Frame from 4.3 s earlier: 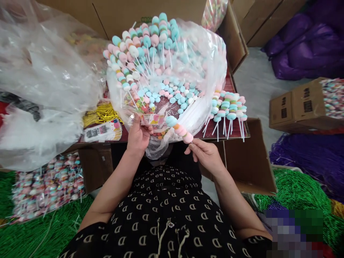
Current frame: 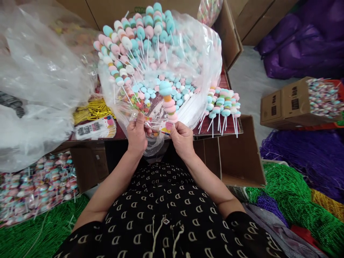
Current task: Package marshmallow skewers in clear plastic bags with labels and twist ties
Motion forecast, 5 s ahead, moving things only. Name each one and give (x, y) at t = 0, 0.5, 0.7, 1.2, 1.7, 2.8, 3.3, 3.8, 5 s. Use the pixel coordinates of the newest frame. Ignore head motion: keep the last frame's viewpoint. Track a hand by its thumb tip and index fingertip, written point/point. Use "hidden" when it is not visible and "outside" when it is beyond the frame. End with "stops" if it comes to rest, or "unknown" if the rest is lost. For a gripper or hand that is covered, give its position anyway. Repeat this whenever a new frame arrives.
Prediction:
pastel marshmallow skewer: (169, 105) (177, 130) (177, 131) (172, 133) (168, 132) (161, 132) (158, 132) stops
small clear printed bag: (152, 125) (143, 120) (144, 121) (148, 122) (145, 123) (143, 109) (137, 116) (140, 114) (134, 111)
left hand: (140, 108)/(144, 121) (128, 101)/(132, 113) (129, 102)/(135, 111) (139, 106)/(140, 124) (143, 108)/(143, 120) (158, 117)/(158, 119) (141, 114)/(151, 111) (150, 112)/(153, 118) (144, 110)/(153, 116)
right hand: (167, 122)/(170, 134) (188, 142)/(182, 146) (189, 142)/(183, 145) (190, 142)/(184, 142) (181, 142)/(178, 142) (171, 142)/(167, 146) (170, 142)/(165, 147) (166, 144)/(163, 146) (164, 143)/(159, 148)

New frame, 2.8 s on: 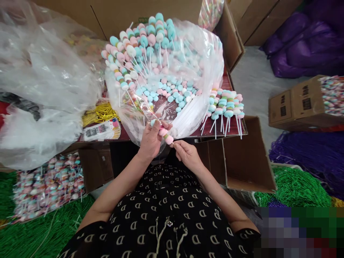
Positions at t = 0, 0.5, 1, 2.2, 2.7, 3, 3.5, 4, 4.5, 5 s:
small clear printed bag: (146, 111) (140, 118) (143, 117) (137, 113) (140, 109) (137, 115) (138, 117) (138, 118) (142, 112) (139, 117)
left hand: (160, 119)/(160, 121) (143, 116)/(153, 113) (153, 114)/(156, 120) (147, 113)/(155, 118) (144, 113)/(148, 109) (137, 110)/(142, 110) (140, 111)/(146, 116) (143, 113)/(151, 119) (151, 118)/(154, 119) (146, 116)/(149, 121)
right hand: (173, 144)/(169, 148) (172, 143)/(167, 149) (168, 145)/(165, 147) (166, 144)/(162, 150) (167, 143)/(162, 145) (171, 142)/(168, 140) (168, 144)/(164, 147) (167, 143)/(162, 142) (168, 143)/(164, 141) (168, 143)/(165, 144)

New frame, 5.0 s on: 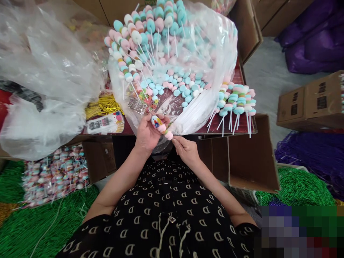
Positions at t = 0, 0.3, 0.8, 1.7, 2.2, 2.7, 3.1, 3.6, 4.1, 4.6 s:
pastel marshmallow skewer: (162, 128) (162, 129) (162, 126) (160, 129) (163, 130) (160, 118) (163, 124) (165, 127) (165, 129) (156, 111)
small clear printed bag: (143, 110) (141, 113) (143, 109) (141, 111) (144, 115) (151, 97) (162, 101) (171, 105) (172, 114) (145, 102)
left hand: (151, 110)/(154, 115) (152, 107)/(157, 117) (166, 118)/(167, 119) (149, 107)/(154, 106) (155, 110)/(159, 114) (163, 115)/(163, 118) (164, 119)/(165, 125) (170, 125)/(169, 127) (171, 125)/(170, 120) (156, 105)/(155, 106)
right hand: (173, 139)/(169, 140) (171, 140)/(167, 139) (171, 138)/(165, 140) (170, 139)/(165, 142) (170, 138)/(167, 141) (166, 135)/(161, 135) (173, 121)/(168, 119) (173, 123)/(169, 124) (173, 127)/(171, 129) (165, 134)/(160, 129)

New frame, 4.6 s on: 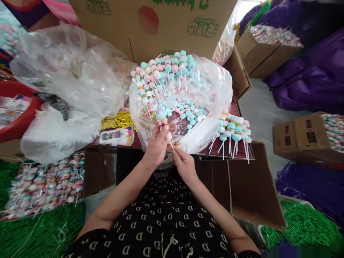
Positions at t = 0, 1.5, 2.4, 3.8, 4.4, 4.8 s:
pastel marshmallow skewer: (166, 130) (182, 110) (182, 144) (180, 142) stops
small clear printed bag: (160, 123) (161, 137) (157, 130) (162, 132) (165, 131) (166, 130)
left hand: (169, 126)/(166, 126) (163, 131)/(159, 136) (149, 117)/(149, 123) (162, 122)/(158, 127) (165, 124)/(165, 128) (168, 125)/(170, 129)
right hand: (172, 152)/(167, 146) (177, 136)/(175, 136) (197, 162)/(191, 162) (197, 157)/(193, 155) (196, 156)/(194, 157) (193, 152)/(191, 155)

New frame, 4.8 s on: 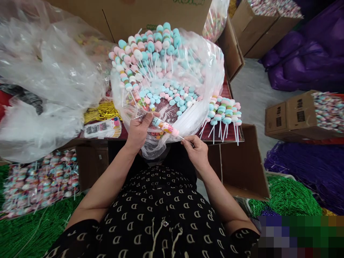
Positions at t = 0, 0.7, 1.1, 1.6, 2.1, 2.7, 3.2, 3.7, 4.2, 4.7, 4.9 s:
pastel marshmallow skewer: (167, 128) (164, 128) (162, 128) (155, 122) (151, 117) (150, 121) (149, 114) (150, 108) (149, 112) stops
small clear printed bag: (151, 118) (149, 118) (149, 118) (147, 115) (146, 109) (144, 115) (147, 113) (151, 110) (150, 113) (149, 117) (148, 113)
left hand: (152, 112)/(156, 116) (157, 112)/(156, 107) (159, 113)/(160, 114) (157, 109)/(155, 111) (166, 122)/(164, 116) (156, 114)/(155, 116) (155, 111)/(157, 113) (165, 125)/(163, 136) (167, 128)/(161, 141) (155, 112)/(159, 115) (163, 114)/(162, 112)
right hand: (182, 139)/(181, 142) (179, 139)/(178, 142) (178, 139)/(175, 144) (174, 141)/(168, 139) (166, 139)/(159, 137) (168, 139)/(163, 136) (167, 135)/(163, 138) (170, 134)/(167, 137) (167, 135)/(163, 125) (164, 139)/(159, 130) (163, 139)/(159, 131)

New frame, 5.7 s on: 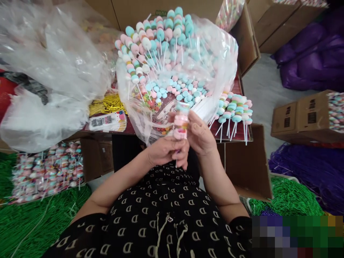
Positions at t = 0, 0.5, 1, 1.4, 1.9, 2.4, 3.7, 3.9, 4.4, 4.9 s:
pastel marshmallow skewer: (181, 122) (185, 122) (144, 106) (77, 111) (77, 114) (91, 109) (144, 112) (140, 108) (140, 105) (141, 106)
small clear printed bag: (181, 123) (185, 122) (144, 106) (75, 110) (75, 112) (90, 108) (144, 110) (139, 105) stops
gold twist tie: hidden hidden hidden hidden hidden (120, 100) (136, 132) (139, 124) (140, 120) (140, 121)
left hand: (189, 139)/(181, 150) (184, 134)/(177, 139) (141, 119)/(142, 128) (83, 114)/(96, 125) (84, 117)/(96, 127) (101, 113)/(108, 123) (139, 124)/(138, 138) (136, 116)/(139, 129) (134, 114)/(137, 125) (137, 115)/(135, 124)
right hand: (192, 121)/(176, 115) (178, 127)/(178, 118) (142, 112)/(141, 107) (112, 110)/(111, 112) (120, 102)/(120, 106) (126, 103)/(126, 106) (135, 127)/(134, 128) (137, 120)/(141, 125) (142, 119)/(142, 124) (142, 120)/(142, 123)

